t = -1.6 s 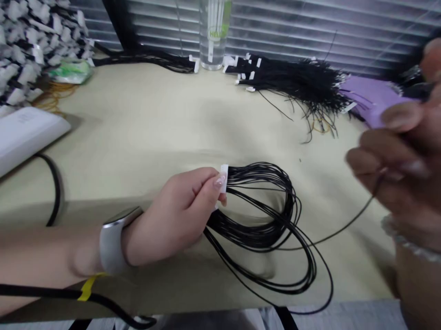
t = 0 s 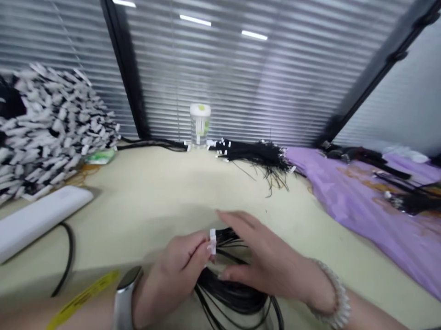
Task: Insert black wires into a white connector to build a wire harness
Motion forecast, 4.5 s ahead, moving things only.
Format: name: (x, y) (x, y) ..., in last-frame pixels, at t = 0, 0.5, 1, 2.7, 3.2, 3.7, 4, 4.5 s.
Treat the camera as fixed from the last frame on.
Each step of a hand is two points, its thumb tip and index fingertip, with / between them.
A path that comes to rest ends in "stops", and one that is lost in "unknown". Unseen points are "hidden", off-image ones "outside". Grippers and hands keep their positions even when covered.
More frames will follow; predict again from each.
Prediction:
black wire harness with white connectors: (234, 289) (272, 213) (152, 109) hidden hidden hidden hidden hidden
black wire harness with white connectors and loose ends: hidden hidden hidden (253, 154) (342, 113) (314, 151) (259, 210) (248, 191)
left hand: (211, 241)/(208, 262) (171, 236)/(167, 257) unknown
right hand: (228, 268)/(218, 215) (371, 153)/(359, 145) (202, 106)/(200, 110) (230, 145)/(232, 141) outside (280, 81)/(268, 80) (200, 167)/(187, 130) (254, 199)/(246, 192)

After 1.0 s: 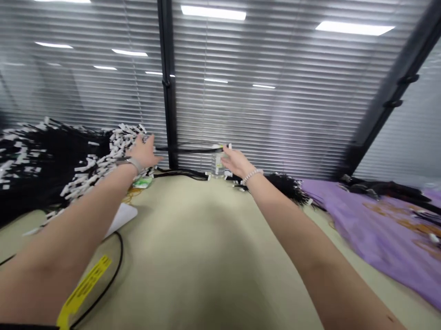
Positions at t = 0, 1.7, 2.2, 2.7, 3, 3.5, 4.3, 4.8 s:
black wire harness with white connectors and loose ends: hidden (267, 186) (334, 157) (306, 185) (270, 228) (261, 214) (225, 233) (230, 238)
right hand: (224, 148)/(223, 150) (246, 177)/(247, 174) (398, 124)/(384, 105) (276, 142)/(270, 139) (224, 192)/(216, 166) (267, 225)/(261, 220) (227, 234)/(228, 236) (225, 234)/(230, 242)

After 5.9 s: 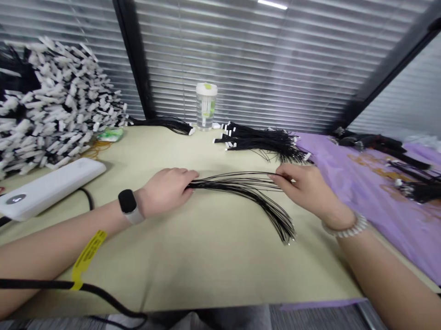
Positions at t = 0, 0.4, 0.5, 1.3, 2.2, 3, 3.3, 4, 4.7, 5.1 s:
black wire harness with white connectors and loose ends: (241, 188) (245, 186) (244, 186) (241, 192) (215, 191) (231, 190) (230, 191) (235, 196) (236, 198) (226, 174)
left hand: (194, 187)/(198, 180) (194, 184)/(194, 184) (194, 185)/(195, 182) (200, 187)/(197, 183) (184, 150)/(182, 161) (187, 167)/(193, 173) (192, 179)/(194, 181) (191, 186)/(190, 189) (191, 204)/(189, 210) (182, 193)/(177, 200)
right hand: (274, 176)/(280, 183) (275, 177)/(276, 182) (276, 177)/(275, 181) (266, 196)/(278, 205) (278, 283)/(231, 247) (279, 187)/(271, 171) unknown

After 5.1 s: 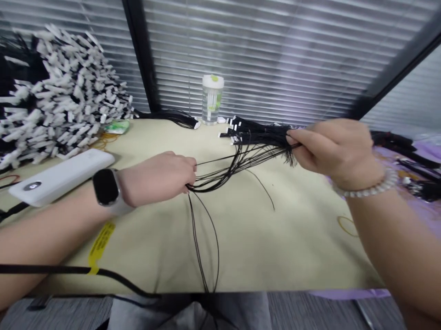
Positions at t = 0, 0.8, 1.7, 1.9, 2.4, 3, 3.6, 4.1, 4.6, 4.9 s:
black wire harness with white connectors and loose ends: (234, 167) (219, 126) (225, 153) (219, 162) (221, 168) (221, 162) (169, 143) (185, 144) (186, 170) (197, 181)
left hand: (189, 186)/(185, 192) (162, 145)/(170, 150) (192, 153)/(189, 161) (178, 138)/(191, 152) (192, 179)/(197, 166) (181, 158)/(193, 153) (135, 103)/(151, 126) (101, 75)/(127, 100) (228, 120)/(223, 149) (253, 141)/(243, 167)
right hand: (291, 143)/(288, 140) (331, 75)/(332, 65) (348, 87)/(349, 44) (343, 81)/(324, 51) (348, 60)/(309, 54) unknown

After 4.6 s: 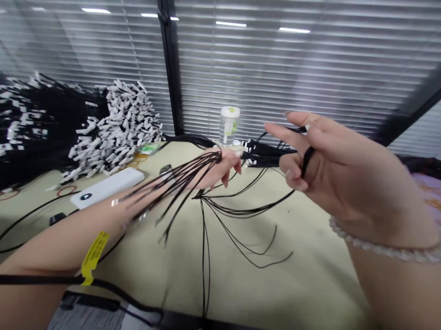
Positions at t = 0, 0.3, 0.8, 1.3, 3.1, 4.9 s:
black wire harness with white connectors and loose ends: (207, 192) (215, 203) (211, 199) (198, 194) (247, 208) (229, 181)
left hand: (243, 152)/(239, 174) (265, 170)/(256, 191) (229, 144)/(229, 173) (217, 149)/(211, 169) (214, 188)/(223, 186) (184, 129)/(187, 139)
right hand: (299, 131)/(286, 120) (290, 140)/(271, 124) (300, 127)/(286, 117) (260, 147)/(263, 129) (275, 141)/(276, 130) (271, 151)/(270, 144)

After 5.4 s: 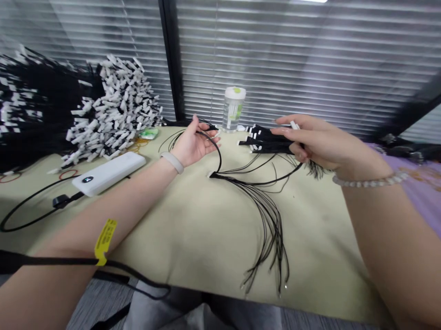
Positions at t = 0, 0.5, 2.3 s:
black wire harness with white connectors and loose ends: (241, 182) (253, 193) (278, 209)
left hand: (203, 114)/(207, 133) (236, 190)/(239, 190) (285, 188)/(278, 193)
right hand: (277, 134)/(273, 127) (281, 132)/(278, 124) (370, 132)/(384, 37)

